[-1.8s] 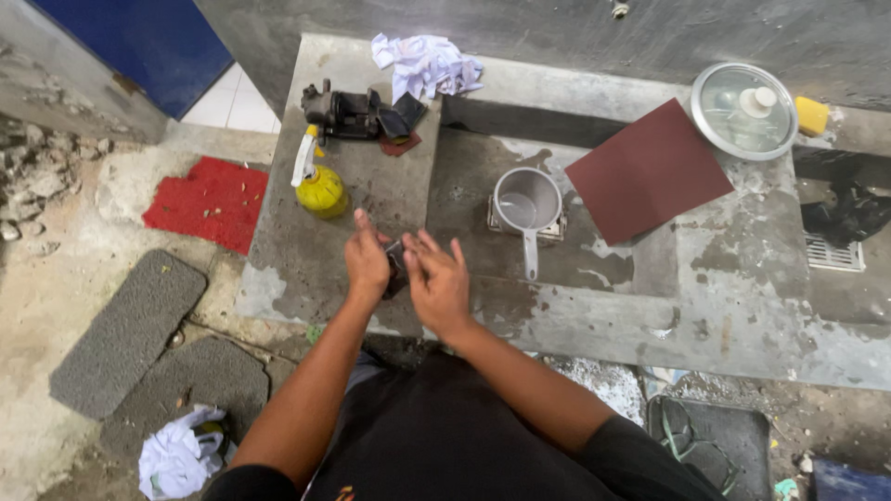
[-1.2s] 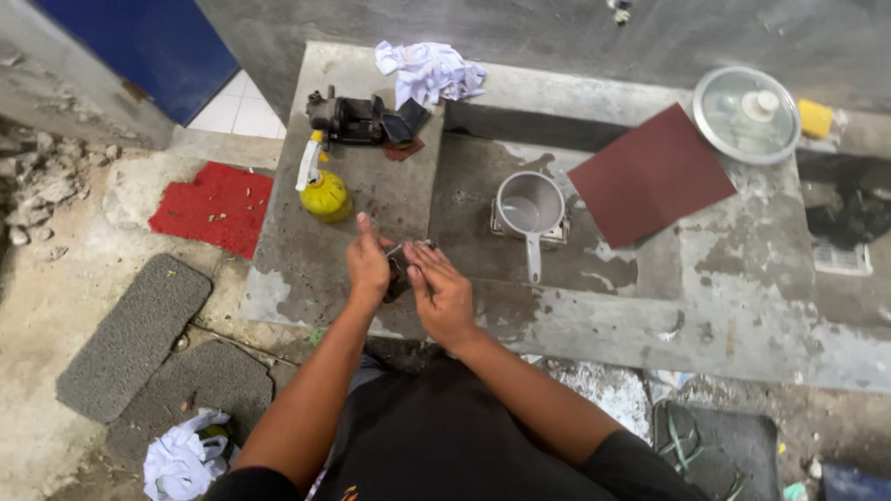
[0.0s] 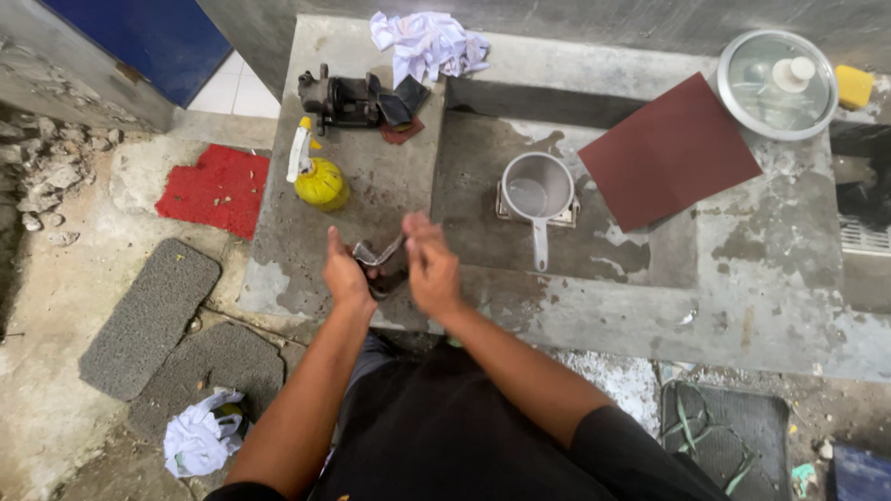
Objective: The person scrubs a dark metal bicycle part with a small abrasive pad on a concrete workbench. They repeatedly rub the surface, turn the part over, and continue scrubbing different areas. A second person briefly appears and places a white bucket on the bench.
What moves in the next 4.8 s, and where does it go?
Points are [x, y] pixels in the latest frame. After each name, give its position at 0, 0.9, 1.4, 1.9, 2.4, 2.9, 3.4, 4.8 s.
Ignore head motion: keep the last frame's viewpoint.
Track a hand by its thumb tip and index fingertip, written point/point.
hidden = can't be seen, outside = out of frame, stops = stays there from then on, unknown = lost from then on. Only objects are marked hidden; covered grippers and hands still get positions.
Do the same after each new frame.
dark metal caliper bracket: [380, 266] [375, 250] [387, 258] [386, 245] [373, 237] [372, 237] [383, 229] [383, 257]
small abrasive pad: hidden hidden hidden hidden [420, 226] [432, 202] hidden hidden
left hand: [329, 231]/[358, 247] [320, 230]/[346, 242] [347, 230]/[350, 244] [341, 224]/[358, 231] [332, 226]/[353, 243] [329, 229]/[352, 242] [350, 218]/[365, 244] [351, 237]/[350, 240]
right hand: [411, 244]/[405, 222] [403, 229]/[398, 211] [405, 287]/[398, 271] [391, 283]/[384, 262] [424, 237]/[420, 221] [438, 210]/[432, 197] [413, 212]/[408, 200] [404, 248]/[395, 236]

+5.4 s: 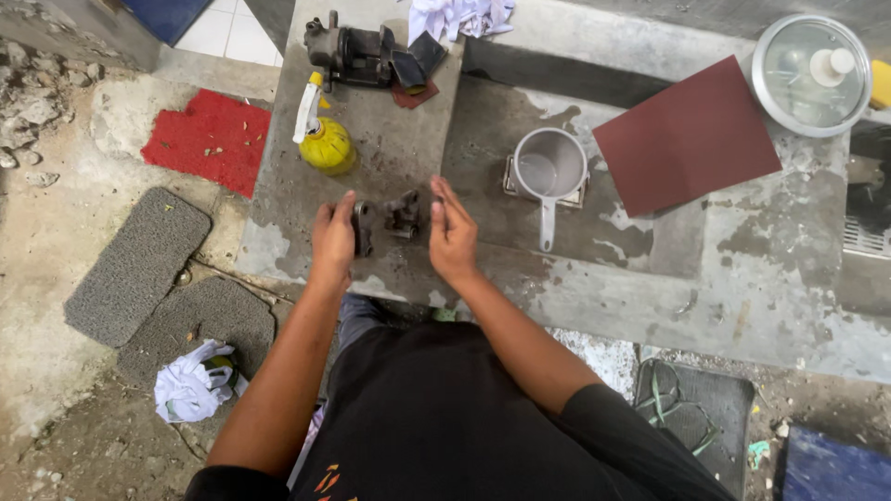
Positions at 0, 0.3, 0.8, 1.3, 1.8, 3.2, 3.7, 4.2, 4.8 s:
left hand: [348, 192]/[355, 205] [345, 193]/[345, 208] [344, 201]/[346, 216] [360, 194]/[348, 219] [330, 188]/[329, 216] [331, 189]/[357, 222] [333, 187]/[358, 214] [348, 193]/[350, 209] [345, 199]/[348, 212]
right hand: [436, 204]/[433, 184] [380, 222]/[373, 196] [388, 215]/[383, 191] [432, 190]/[428, 181] [417, 213]/[413, 197] [415, 217]/[413, 198] [419, 228]/[416, 207] [422, 212]/[420, 196] [415, 213]/[412, 197]

